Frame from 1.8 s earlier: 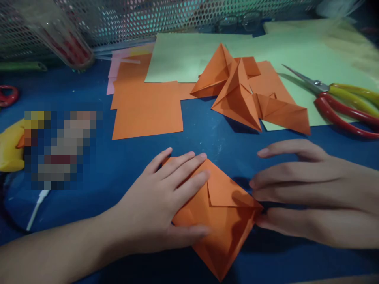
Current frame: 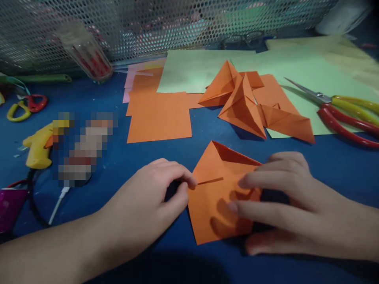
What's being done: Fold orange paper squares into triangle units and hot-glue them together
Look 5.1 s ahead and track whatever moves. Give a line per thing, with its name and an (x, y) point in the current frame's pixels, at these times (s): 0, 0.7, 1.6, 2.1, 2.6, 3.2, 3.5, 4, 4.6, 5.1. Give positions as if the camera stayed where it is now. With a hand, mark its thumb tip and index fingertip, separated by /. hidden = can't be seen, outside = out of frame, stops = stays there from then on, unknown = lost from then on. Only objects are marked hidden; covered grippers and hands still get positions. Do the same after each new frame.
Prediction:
partly folded orange paper: (220, 192) (213, 179) (209, 167) (207, 169) (208, 168) (207, 169) (207, 170) (206, 170) (205, 169) (204, 167)
left hand: (185, 181)/(195, 189) (194, 190)/(187, 203) (191, 184)/(195, 184) (110, 117)/(68, 111) unknown
right hand: (245, 221)/(234, 207) (257, 255)/(237, 212) (230, 188)/(247, 192) (233, 181)/(244, 189) (233, 179)/(243, 189) (231, 180)/(242, 190) (231, 179)/(242, 188) (232, 182)/(242, 191) (227, 175)/(233, 183) (232, 175)/(213, 174)

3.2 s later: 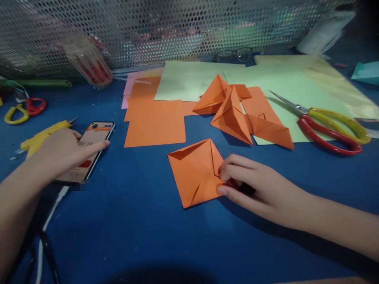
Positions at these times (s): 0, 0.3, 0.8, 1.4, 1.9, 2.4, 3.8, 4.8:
partly folded orange paper: (198, 173) (198, 173) (198, 174) (196, 173) (196, 171) (197, 174) (200, 181) (197, 173)
left hand: (111, 137)/(85, 151) (123, 142)/(109, 123) (179, 207)/(184, 209) (182, 211)/(184, 211) (174, 209)/(185, 207) (167, 208)/(180, 207) (164, 211)/(186, 209) (161, 211)/(184, 209)
right hand: (219, 183)/(229, 192) (219, 182)/(229, 191) (220, 185)/(228, 193) (216, 179)/(221, 185) (220, 179)/(204, 178) (204, 197)/(211, 197) (216, 203)/(194, 209) (206, 182)/(219, 185)

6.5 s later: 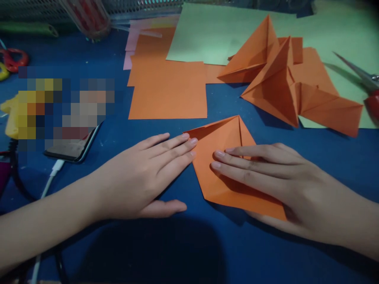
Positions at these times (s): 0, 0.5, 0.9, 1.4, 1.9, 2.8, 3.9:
partly folded orange paper: (226, 164) (227, 164) (227, 161) (223, 156) stops
left hand: (186, 199)/(195, 155) (181, 185)/(189, 154) (182, 182)/(190, 158) (178, 205)/(205, 206) (198, 198)/(213, 198) (202, 202)/(215, 197) (193, 199)/(212, 199)
right hand: (241, 198)/(213, 167) (240, 197)/(212, 168) (242, 190)/(212, 167) (240, 178)/(235, 177) (240, 163)/(240, 170) (239, 163)/(247, 169) (239, 171)/(251, 178)

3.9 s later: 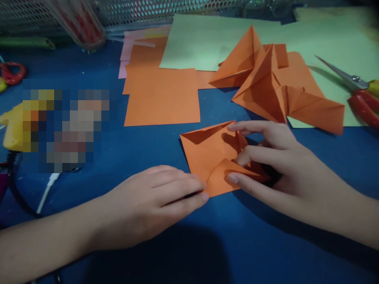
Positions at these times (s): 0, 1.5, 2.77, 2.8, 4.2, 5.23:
left hand: (187, 203)/(207, 201) (177, 212)/(208, 212) (185, 217)/(213, 219) (183, 213)/(215, 218) (176, 204)/(211, 205) (174, 207)/(211, 203)
right hand: (231, 173)/(244, 179) (232, 169)/(239, 168) (243, 165)/(243, 174) (242, 165)/(243, 174) (247, 167)/(227, 175) (253, 187)/(235, 192)

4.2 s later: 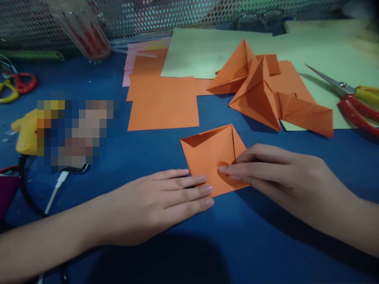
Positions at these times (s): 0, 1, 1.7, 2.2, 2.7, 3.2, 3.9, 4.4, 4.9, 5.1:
left hand: (177, 203)/(210, 204) (175, 206)/(211, 203) (178, 207)/(210, 203) (167, 205)/(211, 201) (175, 194)/(207, 192) (205, 184)/(200, 199) (209, 200)/(237, 193) (213, 207)/(231, 189) (216, 209)/(230, 188) (218, 209)/(230, 189)
right hand: (242, 168)/(225, 176) (247, 186)/(232, 191) (280, 217)/(248, 203) unknown

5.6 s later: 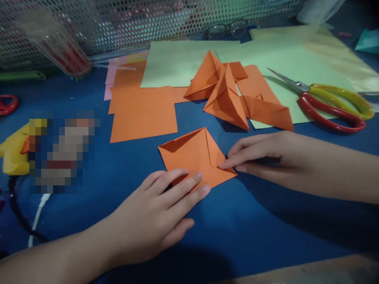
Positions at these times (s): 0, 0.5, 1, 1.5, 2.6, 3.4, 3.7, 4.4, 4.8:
partly folded orange paper: (196, 163) (195, 163) (192, 166) (192, 163) (185, 171) stops
left hand: (191, 211)/(205, 189) (189, 211)/(195, 199) (162, 206)/(167, 211) (165, 200)/(182, 198) (179, 215)/(180, 216) (185, 221)/(204, 208) (182, 233)/(195, 216) (182, 225)/(207, 207) (178, 218)/(209, 206)
right hand: (233, 166)/(221, 174) (216, 170)/(222, 171) (216, 177)/(207, 165) (229, 168)/(215, 181) (215, 195)/(216, 198) (211, 190)/(210, 183) (215, 181)/(215, 179) (217, 182)/(213, 189) (215, 184)/(213, 185)

